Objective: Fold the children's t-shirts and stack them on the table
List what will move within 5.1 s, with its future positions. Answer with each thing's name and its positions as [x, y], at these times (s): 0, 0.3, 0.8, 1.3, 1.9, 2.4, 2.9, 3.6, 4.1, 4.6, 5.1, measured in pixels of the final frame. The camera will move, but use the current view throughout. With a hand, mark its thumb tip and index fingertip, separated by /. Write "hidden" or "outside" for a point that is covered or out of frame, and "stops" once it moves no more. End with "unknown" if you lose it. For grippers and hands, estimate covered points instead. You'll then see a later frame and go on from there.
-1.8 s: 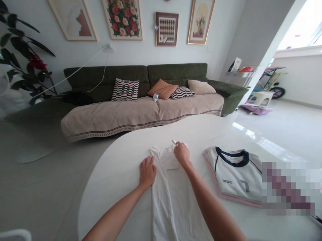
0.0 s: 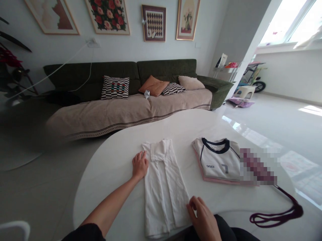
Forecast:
right hand: [189, 207]/[189, 211] [190, 212]/[192, 218] [167, 162]/[168, 164] [151, 150]/[154, 149] [153, 150]/[155, 149] [155, 148]/[155, 149] [155, 144]/[155, 147] [152, 148]/[150, 143] [154, 152]/[156, 145] [149, 153]/[150, 144] [161, 151]/[166, 142]

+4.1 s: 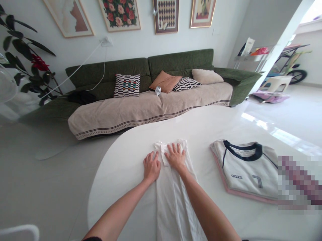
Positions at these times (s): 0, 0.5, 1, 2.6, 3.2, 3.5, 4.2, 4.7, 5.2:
white t-shirt with colorful print: [173, 191] [173, 190] [179, 189] [181, 196] [186, 220] [185, 215] [182, 202] [180, 200] [181, 211]
left hand: [157, 161]/[158, 153] [158, 161]/[158, 152] [159, 161]/[158, 153] outside/[171, 232] outside unknown
right hand: [166, 153]/[169, 145] [161, 154]/[162, 145] [175, 153]/[180, 143] outside/[198, 223] outside unknown

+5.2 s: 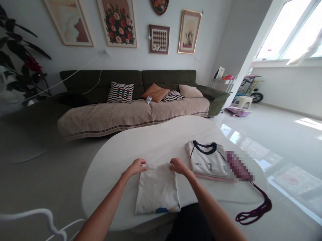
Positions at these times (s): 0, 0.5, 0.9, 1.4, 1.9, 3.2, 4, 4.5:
white t-shirt with colorful print: [158, 188] [159, 148] [159, 178] [158, 182] [171, 184] [169, 195] [169, 193] [171, 193]
left hand: [146, 169]/[147, 167] [142, 151]/[148, 145] [145, 171]/[149, 166] [153, 169]/[155, 165] [178, 176]/[183, 173] [164, 185]/[160, 171] [154, 186]/[149, 178] [163, 185]/[158, 177]
right hand: [169, 165]/[171, 164] [178, 159]/[172, 152] [176, 180]/[170, 174] [178, 200]/[172, 188] [157, 212]/[152, 202] [177, 190]/[176, 176] [190, 194]/[188, 184] [189, 195]/[185, 188]

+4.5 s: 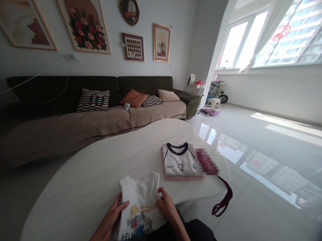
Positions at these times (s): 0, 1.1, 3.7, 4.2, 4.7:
white t-shirt with colorful print: [139, 206] [180, 159] hidden hidden [177, 160]
left hand: [129, 200]/[127, 191] [169, 166]/[166, 160] [98, 218]/[98, 207] [99, 218]/[98, 208] [100, 216]/[99, 207]
right hand: [160, 203]/[156, 196] [196, 164]/[196, 159] unknown

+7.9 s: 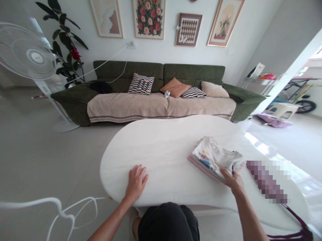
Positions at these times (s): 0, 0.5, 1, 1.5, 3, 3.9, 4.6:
white t-shirt with colorful print: [215, 157] [182, 165] [181, 165] [142, 149] [133, 173] [132, 179] hidden
white jersey with navy collar: hidden hidden hidden [186, 171] [127, 159] [125, 175] hidden
light gray t-shirt: hidden hidden hidden hidden [173, 161] [112, 162] [113, 182]
pink t-shirt: hidden hidden hidden hidden [180, 179] [140, 148] [129, 156]
white t-shirt with pink pattern: hidden hidden hidden hidden hidden [185, 174] [161, 139]
left hand: [147, 176]/[146, 169] [144, 175]/[145, 169] [162, 178]/[163, 171] [145, 163]/[152, 160] [131, 162]/[131, 158] [125, 175]/[125, 173] [144, 177]/[145, 164]
right hand: [223, 168]/[227, 171] [210, 175]/[211, 173] [199, 169]/[200, 169] [145, 168]/[138, 169] [180, 151]/[177, 152] [150, 149]/[148, 149] [155, 131]/[153, 129]

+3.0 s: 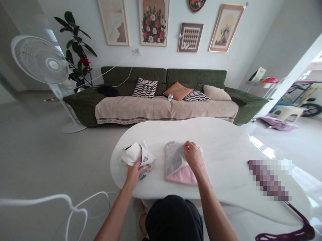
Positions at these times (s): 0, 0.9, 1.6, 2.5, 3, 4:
white jersey with navy collar: [137, 155] [135, 169] hidden hidden hidden hidden
light gray t-shirt: [179, 157] [123, 158] [124, 175] hidden hidden hidden
pink t-shirt: [185, 173] [149, 144] [137, 153] [151, 161] stops
white t-shirt with pink pattern: hidden [190, 166] [169, 135] [139, 155] [139, 155] [169, 130]
left hand: [140, 158]/[139, 155] [135, 170]/[134, 168] [151, 172]/[153, 160] [148, 175]/[144, 175] [149, 175]/[145, 175] [193, 127]/[196, 127]
right hand: [184, 148]/[182, 149] [158, 145]/[156, 145] [163, 129]/[160, 127] [195, 191]/[188, 181] [195, 191]/[187, 181] [193, 152]/[196, 136]

